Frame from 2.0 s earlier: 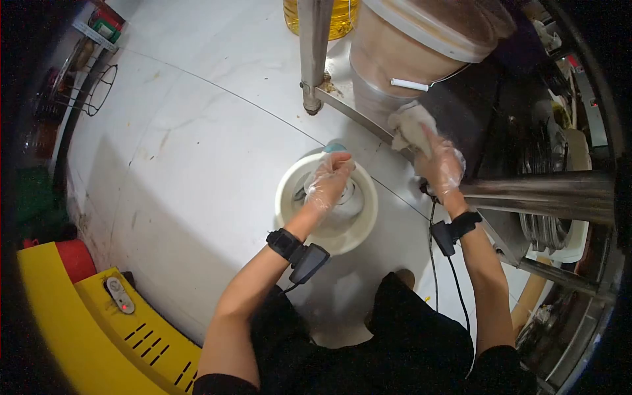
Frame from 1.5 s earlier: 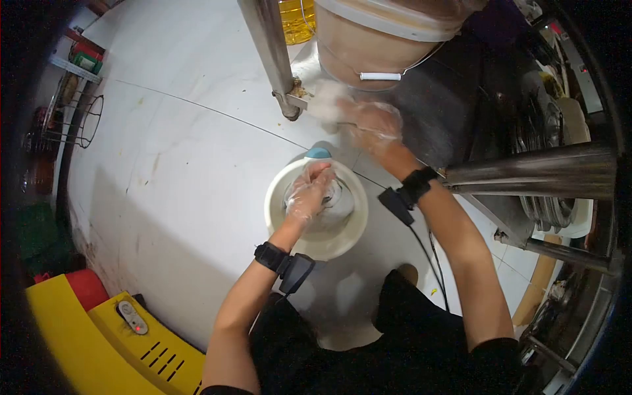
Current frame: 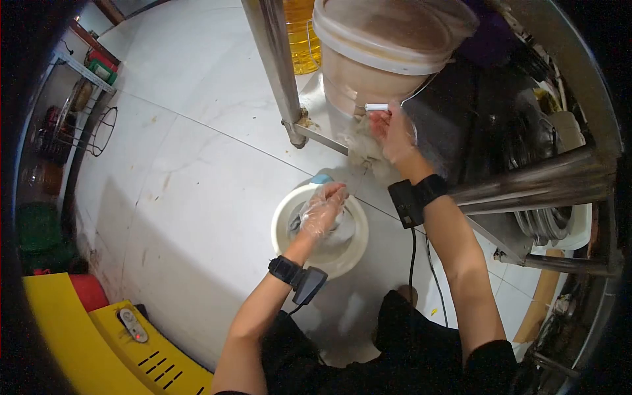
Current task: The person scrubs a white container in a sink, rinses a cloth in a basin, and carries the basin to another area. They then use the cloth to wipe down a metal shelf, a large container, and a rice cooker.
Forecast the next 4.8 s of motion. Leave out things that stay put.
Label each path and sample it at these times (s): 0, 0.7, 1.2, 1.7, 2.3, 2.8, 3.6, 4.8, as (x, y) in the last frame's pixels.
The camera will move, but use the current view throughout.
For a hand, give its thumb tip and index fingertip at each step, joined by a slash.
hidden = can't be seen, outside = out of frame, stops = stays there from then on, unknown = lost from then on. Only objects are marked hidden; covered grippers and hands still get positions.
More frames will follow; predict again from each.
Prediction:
white wiping cloth: (366, 150) (377, 148) (318, 167) (385, 164) (426, 158) stops
blue-grey scouring cloth: (296, 223) (296, 223) (296, 223) (296, 223) (296, 223) (314, 194) (320, 203) (332, 197)
lidded plastic bucket with brown contents: (380, 54) (385, 58) (393, 60) (386, 64) stops
white basin with blue handles: (319, 230) (319, 230) (319, 230) (319, 230) (319, 230) (320, 209) stops
left hand: (345, 190)/(344, 188) (385, 154)/(386, 145) (318, 183)/(309, 163) (383, 205)/(383, 173) (282, 224)/(273, 220) (291, 181)/(288, 175) (316, 180)/(305, 175) (336, 191)/(328, 177)
right hand: (387, 101)/(379, 112) (433, 84)/(424, 97) (455, 98)/(447, 102) (401, 173)/(391, 169) (352, 205)/(345, 180) (335, 218)/(331, 199) (324, 198)/(322, 189) (337, 174)/(331, 173)

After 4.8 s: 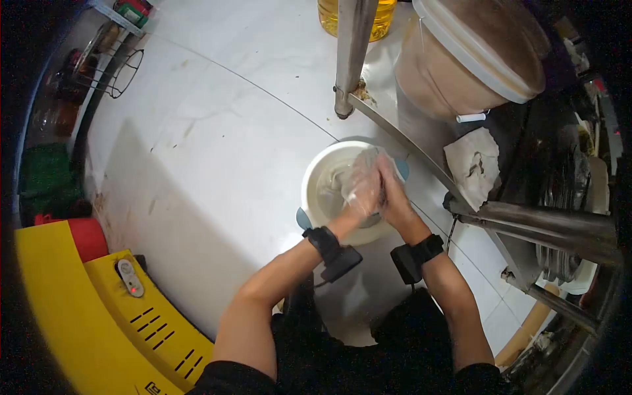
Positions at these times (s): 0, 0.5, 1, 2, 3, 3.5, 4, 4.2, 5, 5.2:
blue-grey scouring cloth: (377, 183) (367, 191) (366, 188) (370, 179) (367, 85) (370, 82) (353, 188) (361, 184) (369, 199) (372, 199)
left hand: (380, 176)/(374, 158) (356, 164)/(361, 167) (356, 166)/(378, 169) (356, 167)/(364, 170) (332, 144)/(346, 148) (337, 144)/(351, 148) (357, 168)/(366, 166) (357, 176)/(360, 168) (362, 208)/(367, 202) (365, 201)/(369, 192)
right hand: (386, 158)/(376, 154) (379, 162)/(375, 164) (375, 172)/(375, 166) (379, 185)/(375, 164) (382, 98)/(369, 81) (380, 103)/(368, 87) (359, 198)/(360, 167) (359, 198)/(366, 161) (429, 225)/(427, 214) (447, 264)/(442, 252)

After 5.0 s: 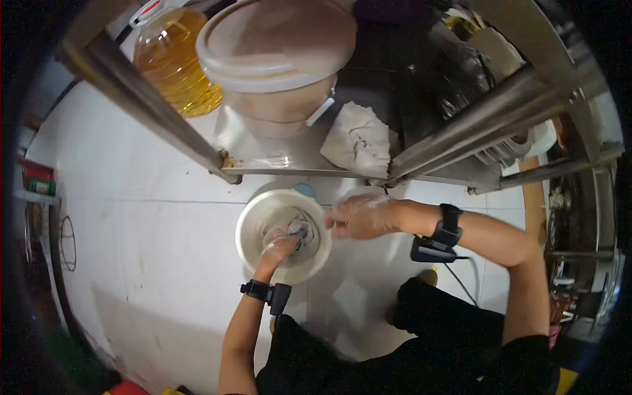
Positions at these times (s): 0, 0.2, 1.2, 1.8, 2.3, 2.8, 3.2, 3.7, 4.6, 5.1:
blue-grey scouring cloth: (297, 232) (300, 230) (286, 227) (277, 228) (297, 236) (300, 232) (298, 240) (254, 180) (234, 153) (230, 157)
left hand: (296, 244)/(299, 234) (295, 236)/(295, 226) (280, 232)/(277, 217) (280, 237)/(270, 220) (308, 240)/(292, 216) (310, 240)/(290, 219) (297, 234)/(288, 221) (252, 185)/(254, 169) (247, 158)/(243, 154) (245, 161)/(240, 159)
right hand: (333, 230)/(330, 220) (361, 253)/(357, 243) (369, 236)/(360, 228) (308, 227)/(307, 219) (290, 215)/(276, 223) (303, 211)/(297, 214) (298, 214)/(288, 222) (311, 201)/(307, 207) (311, 207)/(305, 214) (314, 203)/(309, 208)

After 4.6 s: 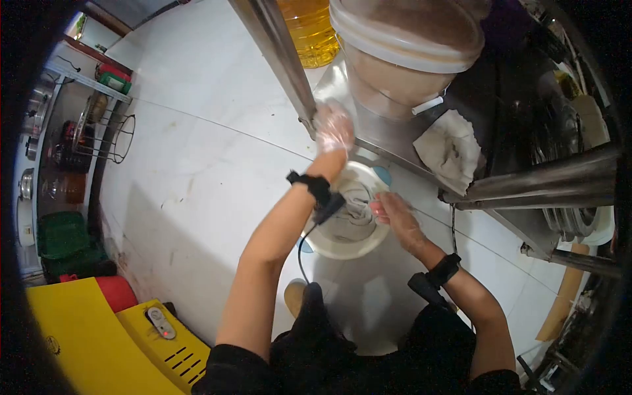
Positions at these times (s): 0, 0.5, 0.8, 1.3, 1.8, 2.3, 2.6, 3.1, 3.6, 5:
blue-grey scouring cloth: (329, 111) (323, 113) (357, 138) (347, 130) (358, 160) (347, 146) (330, 103) (326, 105) (330, 99) (370, 184)
left hand: (341, 121)/(338, 115) (337, 123)/(332, 119) (359, 140)/(357, 138) (358, 139)/(356, 137) (360, 166)/(354, 145) (338, 188)/(322, 156) (307, 188)/(299, 168) (304, 181)/(301, 165) (301, 180)/(300, 168) (367, 169)/(372, 160)
right hand: (385, 193)/(376, 197) (390, 190)/(382, 193) (389, 192)/(380, 194) (383, 194)/(377, 194) (376, 181)/(374, 174) (346, 144)/(354, 124) (342, 117)/(335, 102) (337, 117)/(323, 106) (330, 109)/(323, 100) (367, 197)/(376, 163)

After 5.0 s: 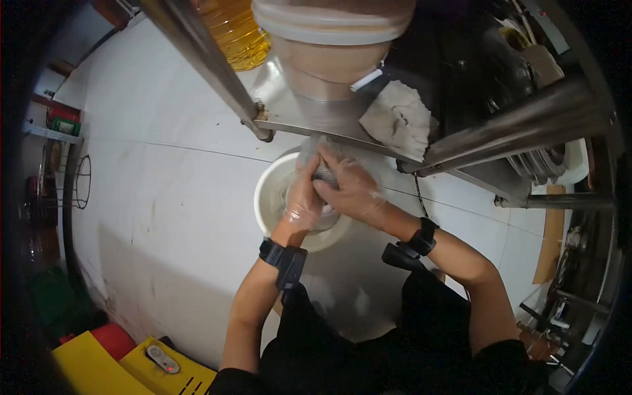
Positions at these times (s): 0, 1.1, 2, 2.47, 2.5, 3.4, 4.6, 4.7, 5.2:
white wiping cloth: (397, 118) (372, 213) (405, 216) (395, 93) (390, 93) (384, 109) (301, 120) (284, 110) (278, 107)
blue-grey scouring cloth: (322, 170) (313, 122) (297, 118) (307, 124) (307, 123) (288, 112) (252, 124) (238, 126) (221, 144)
left hand: (317, 155)/(320, 146) (312, 136)/(318, 110) (299, 127)/(306, 115) (298, 143)/(309, 117) (299, 144)/(310, 117) (297, 127)/(300, 113) (256, 142)/(250, 119) (242, 147)/(233, 124) (220, 148)/(210, 137)
right hand: (322, 182)/(324, 147) (395, 207)/(382, 192) (430, 204)/(426, 190) (416, 129)/(418, 110) (407, 133)/(407, 113) (405, 157)/(405, 129) (326, 148)/(301, 129) (301, 138)/(278, 113) (295, 134)/(269, 107)

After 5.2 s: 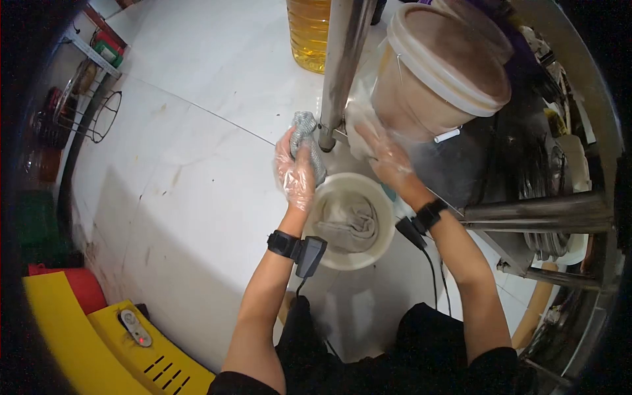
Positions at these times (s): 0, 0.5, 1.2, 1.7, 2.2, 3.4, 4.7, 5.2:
white wiping cloth: (361, 126) (355, 114) (396, 156) (397, 149) (482, 145) outside (343, 17) (356, 6)
blue-grey scouring cloth: (306, 141) (310, 144) (333, 169) (363, 170) (486, 56) outside (329, 16) (350, 5)
left hand: (306, 146)/(296, 129) (309, 143)/(304, 133) (330, 159)/(321, 159) (364, 174)/(358, 173) (599, 211)/(504, 105) unknown
right hand: (372, 158)/(359, 125) (363, 139)/(351, 111) (410, 186)/(393, 153) (382, 175)/(374, 144) (516, 94)/(451, 85) unknown

